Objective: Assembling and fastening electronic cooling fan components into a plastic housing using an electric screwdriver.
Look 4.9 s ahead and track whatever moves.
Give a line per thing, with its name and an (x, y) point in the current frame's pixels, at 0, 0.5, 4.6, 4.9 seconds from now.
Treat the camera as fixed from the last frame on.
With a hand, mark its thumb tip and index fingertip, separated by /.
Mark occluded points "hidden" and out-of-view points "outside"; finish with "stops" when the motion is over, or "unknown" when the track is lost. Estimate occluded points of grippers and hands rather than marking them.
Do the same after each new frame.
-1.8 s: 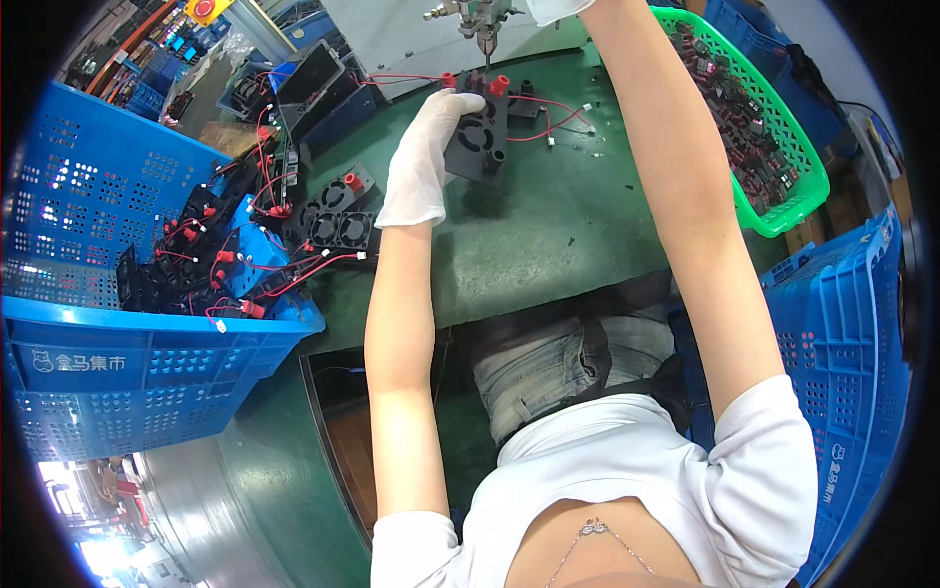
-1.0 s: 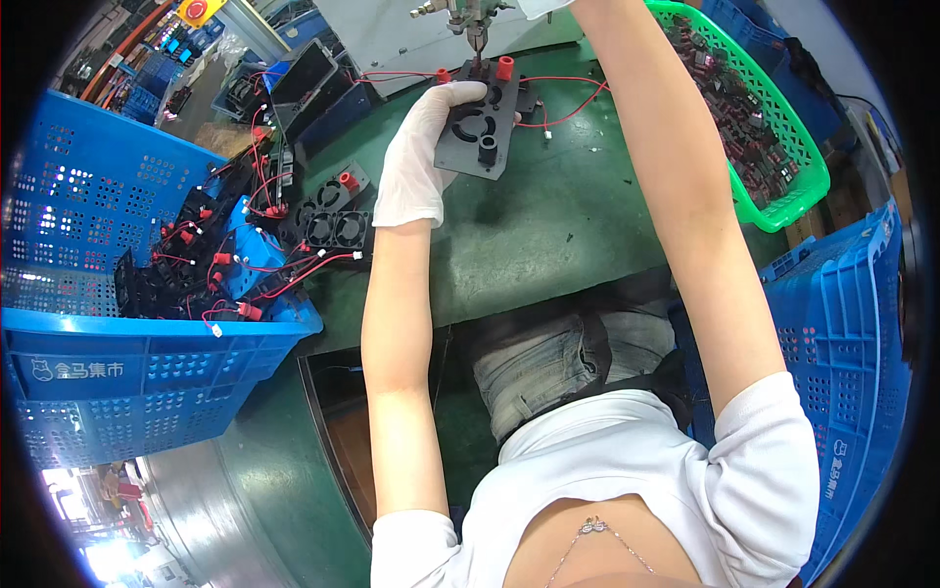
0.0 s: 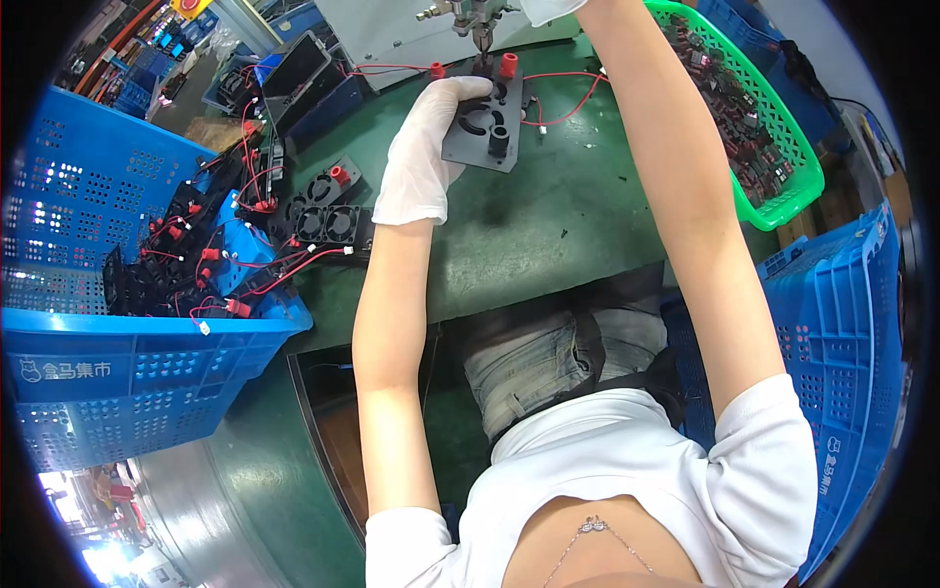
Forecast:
black dual-fan housing with red knob and wires: (486, 116) (439, 112) (757, 87) hidden
electric screwdriver with metal nozzle: (480, 18) (497, 7) outside outside
left hand: (484, 82)/(491, 87) (436, 77)/(443, 76) (508, 62)/(529, 54) (469, 109)/(474, 61)

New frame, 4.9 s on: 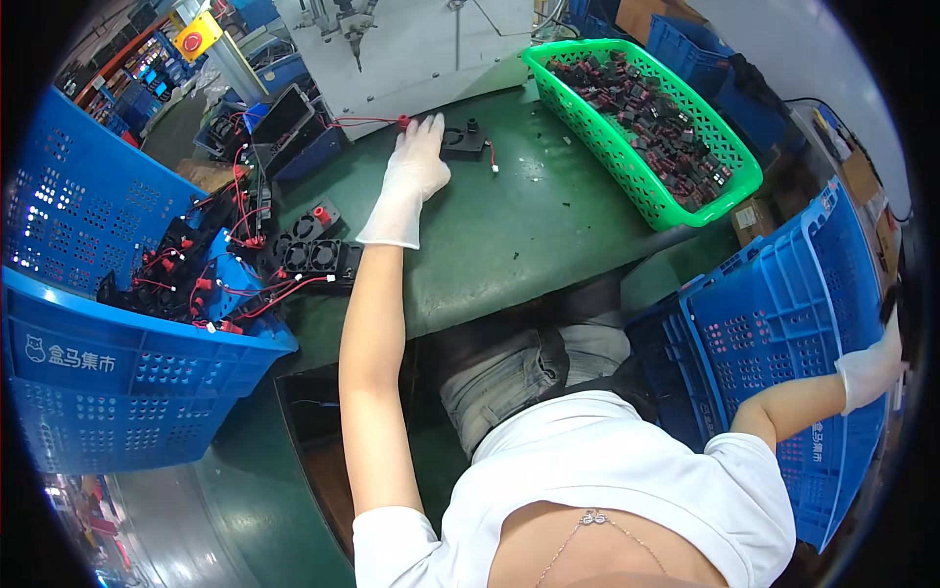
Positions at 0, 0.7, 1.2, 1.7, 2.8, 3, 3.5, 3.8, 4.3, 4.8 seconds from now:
black dual-fan housing with red knob and wires: (452, 143) (465, 153) (457, 193) (456, 135) (411, 96) (411, 93) (424, 97) (429, 99) (418, 96) (436, 102)
left hand: (434, 155)/(438, 112) (459, 178)/(432, 143) (455, 162)/(431, 146) (465, 145)/(442, 117) (401, 100)/(403, 76) (382, 95)/(394, 79) (386, 94)/(399, 82) (388, 95)/(404, 84) (373, 95)/(404, 84) (436, 113)/(456, 98)

